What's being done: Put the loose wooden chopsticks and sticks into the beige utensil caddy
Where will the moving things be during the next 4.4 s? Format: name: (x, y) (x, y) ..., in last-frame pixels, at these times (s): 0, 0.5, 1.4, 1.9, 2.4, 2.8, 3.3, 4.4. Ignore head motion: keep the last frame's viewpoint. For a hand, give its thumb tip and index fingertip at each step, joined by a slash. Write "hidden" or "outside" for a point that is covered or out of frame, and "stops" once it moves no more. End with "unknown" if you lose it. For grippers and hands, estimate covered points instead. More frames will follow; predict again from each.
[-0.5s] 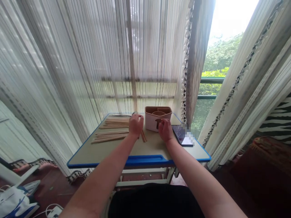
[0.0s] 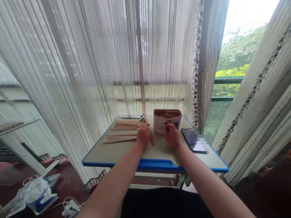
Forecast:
pair of wooden chopsticks: hidden hidden hidden (128, 133) (150, 124) (162, 108) (169, 105) (166, 109)
left hand: (146, 129)/(150, 126) (143, 132)/(143, 128) (137, 137)/(137, 134) (139, 133)/(141, 130) (150, 125)/(152, 118) (164, 92)/(163, 92) (171, 100)/(170, 99) (166, 108)/(166, 107)
right hand: (166, 130)/(166, 126) (161, 136)/(159, 132) (150, 129)/(150, 127) (149, 130)/(148, 127) (145, 128)/(142, 127) (162, 117)/(159, 118) (168, 112)/(167, 111) (171, 117)/(170, 115)

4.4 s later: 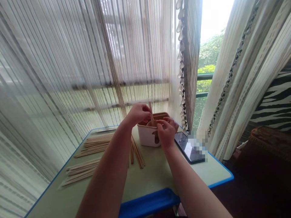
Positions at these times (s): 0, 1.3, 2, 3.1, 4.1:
pair of wooden chopsticks: (152, 116) (157, 131) (153, 115) (147, 120) (165, 120)
left hand: (152, 114)/(152, 113) (156, 117)/(155, 119) (153, 106)/(152, 105) (147, 118)/(147, 119) (144, 107)/(141, 109)
right hand: (160, 124)/(157, 122) (165, 121)/(162, 121) (169, 120)/(164, 120) (164, 122)/(162, 122) (165, 122)/(166, 122)

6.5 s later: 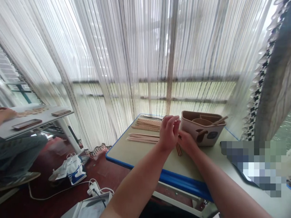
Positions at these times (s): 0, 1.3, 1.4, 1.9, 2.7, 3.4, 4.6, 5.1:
pair of wooden chopsticks: (176, 128) (227, 98) (222, 99) (218, 109) (221, 114) (221, 116) (214, 120) (214, 120)
left hand: (178, 123)/(179, 117) (224, 96)/(222, 97) (222, 94)/(220, 95) (215, 109)/(214, 109) (214, 117)/(214, 117) (213, 124)/(213, 125) (159, 136)/(159, 135) (164, 130)/(165, 130)
right hand: (175, 135)/(172, 134) (212, 120)/(211, 117) (211, 120)/(210, 117) (217, 124)/(221, 120) (227, 120)/(223, 119) (224, 118)/(220, 116) (169, 141)/(167, 140) (172, 138)/(170, 134)

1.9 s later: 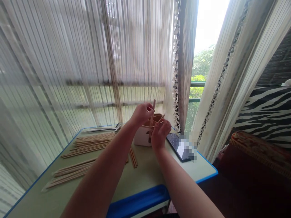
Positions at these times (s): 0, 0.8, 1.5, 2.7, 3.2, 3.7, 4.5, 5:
pair of wooden chopsticks: (153, 113) (156, 116) (157, 118) (150, 125) (150, 125) (150, 125) (150, 125) hidden
pair of wooden chopsticks: hidden hidden hidden hidden (101, 153) (121, 140) (127, 117) (141, 100)
left hand: (154, 111)/(154, 111) (155, 117)/(155, 117) (155, 124)/(156, 125) (108, 154)/(109, 152) (113, 144)/(115, 144) (118, 143)/(120, 139) (125, 127)/(127, 124) (145, 107)/(143, 105)
right hand: (158, 123)/(160, 119) (163, 118)/(161, 118) (161, 117)/(159, 115) (120, 157)/(118, 156) (123, 150)/(122, 146) (129, 139)/(128, 138) (146, 130)/(147, 123) (154, 123)/(152, 118)

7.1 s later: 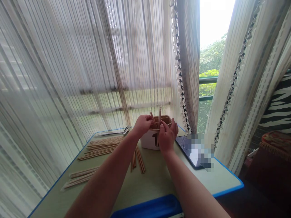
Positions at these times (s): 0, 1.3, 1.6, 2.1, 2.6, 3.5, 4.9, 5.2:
left hand: (154, 122)/(157, 121) (153, 120)/(156, 121) (154, 123)/(156, 124) (155, 123)/(156, 124) (150, 121)/(153, 121) (152, 124)/(152, 122) (121, 160)/(124, 156) (122, 159)/(125, 156)
right hand: (163, 125)/(161, 121) (159, 126)/(157, 124) (159, 126)/(157, 124) (159, 126)/(157, 126) (158, 126)/(156, 126) (157, 126)/(157, 124) (134, 149)/(132, 141) (134, 149)/(134, 143)

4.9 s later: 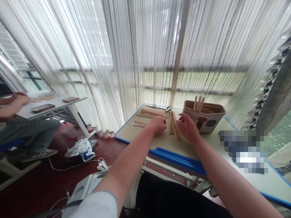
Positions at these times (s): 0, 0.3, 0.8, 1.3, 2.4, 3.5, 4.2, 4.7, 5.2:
pair of wooden chopsticks: hidden (149, 125) (158, 121) (173, 118) (191, 114) (255, 114) (208, 110) (207, 110) (205, 111)
left hand: (163, 125)/(165, 124) (164, 125)/(166, 125) (169, 119)/(172, 115) (171, 120)/(174, 117) (168, 118)/(168, 114) (197, 105)/(193, 97) (197, 114)/(198, 102) (193, 114)/(199, 104) (194, 112)/(198, 104)
right hand: (178, 121)/(178, 115) (178, 121)/(178, 117) (176, 121)/(175, 120) (181, 117)/(180, 118) (217, 113)/(213, 112) (251, 114)/(245, 115) (207, 111)/(201, 110) (207, 110)/(204, 108) (203, 112)/(198, 110)

